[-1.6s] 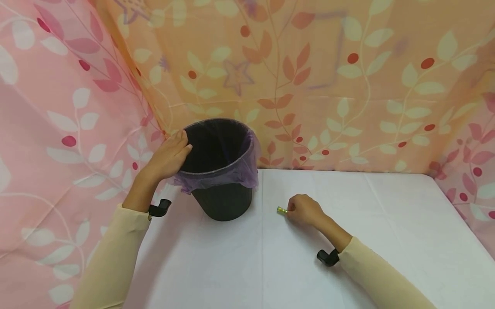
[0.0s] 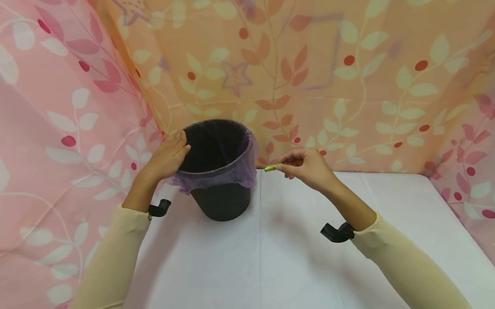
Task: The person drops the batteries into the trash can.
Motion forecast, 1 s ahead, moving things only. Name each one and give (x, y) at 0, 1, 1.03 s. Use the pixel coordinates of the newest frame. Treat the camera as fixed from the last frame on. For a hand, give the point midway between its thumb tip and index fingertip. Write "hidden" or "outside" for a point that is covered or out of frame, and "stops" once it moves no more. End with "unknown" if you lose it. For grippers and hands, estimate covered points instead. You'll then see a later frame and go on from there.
green and gold battery: (271, 168) (245, 145) (245, 145)
right hand: (277, 168) (249, 139) unknown

